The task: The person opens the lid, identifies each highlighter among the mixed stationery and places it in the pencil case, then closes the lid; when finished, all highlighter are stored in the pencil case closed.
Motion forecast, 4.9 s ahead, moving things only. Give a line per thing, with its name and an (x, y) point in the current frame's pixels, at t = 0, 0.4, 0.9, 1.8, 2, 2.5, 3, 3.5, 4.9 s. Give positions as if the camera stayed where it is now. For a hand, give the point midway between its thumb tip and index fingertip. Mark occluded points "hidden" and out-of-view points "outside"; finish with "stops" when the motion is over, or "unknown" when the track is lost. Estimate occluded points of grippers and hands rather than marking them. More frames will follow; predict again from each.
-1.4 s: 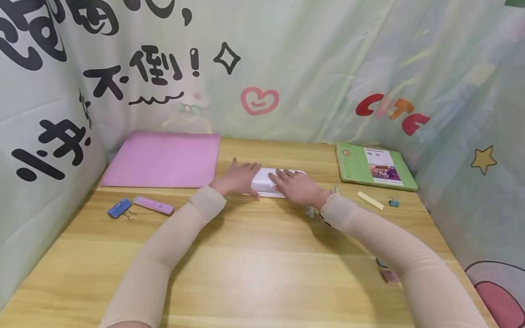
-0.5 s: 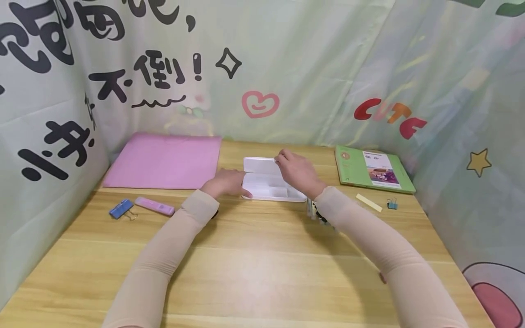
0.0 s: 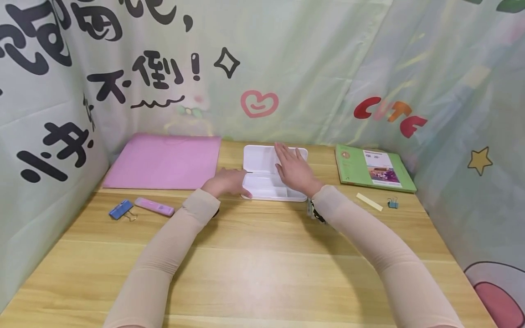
pale yellow highlighter: hidden hidden (314, 208) (314, 196) (314, 194) (296, 177) (272, 179) (270, 186) (274, 188)
gray-green highlighter: (308, 208) (308, 208) (308, 208) (308, 208) (308, 208) (308, 208) hidden hidden (310, 192)
right hand: (280, 155) (282, 156) (316, 190) (322, 202) (322, 198) (303, 182) (280, 181) (281, 186) (320, 201)

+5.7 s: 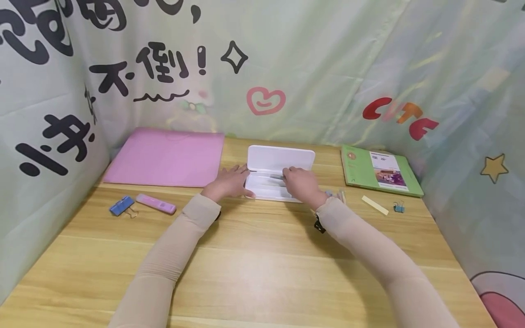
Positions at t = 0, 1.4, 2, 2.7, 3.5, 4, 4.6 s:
blue highlighter: (332, 218) (332, 218) (330, 215) (316, 186) (276, 180) (277, 180) (283, 182)
right hand: (291, 180) (331, 196) (333, 197) (322, 187) (283, 178) (286, 180) (330, 191)

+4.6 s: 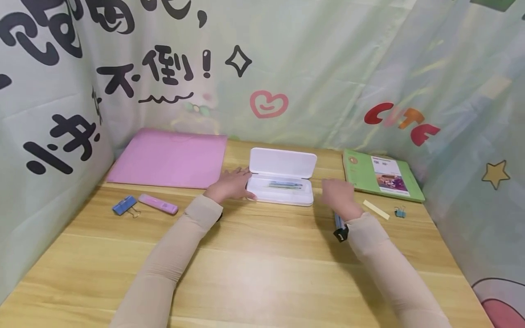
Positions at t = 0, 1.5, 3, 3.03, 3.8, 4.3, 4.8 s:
light blue highlighter: (337, 220) (310, 183) (285, 181) stops
lavender-blue highlighter: (342, 221) (342, 221) (342, 221) (342, 221) (342, 221) (339, 225) (306, 180)
right hand: (331, 194) (318, 189) (298, 187) (302, 187) (346, 211) (346, 203) (312, 186)

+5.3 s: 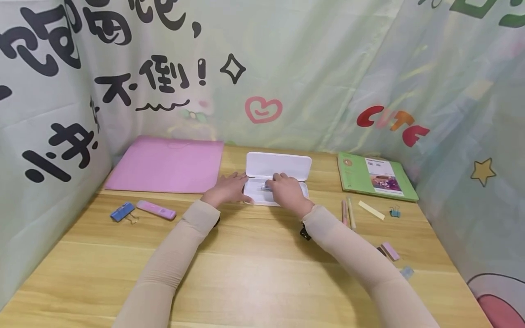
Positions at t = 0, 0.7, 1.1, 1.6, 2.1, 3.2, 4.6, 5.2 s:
pink highlighter: (345, 213) (345, 213) (345, 213) (345, 213) (334, 197) (273, 184) stops
yellow highlighter: (351, 213) (351, 213) (351, 213) (351, 213) (351, 213) (351, 213) (343, 199) (293, 185)
right hand: (276, 187) (285, 187) (320, 189) (352, 206) (336, 195) (280, 186) (349, 200) (307, 190)

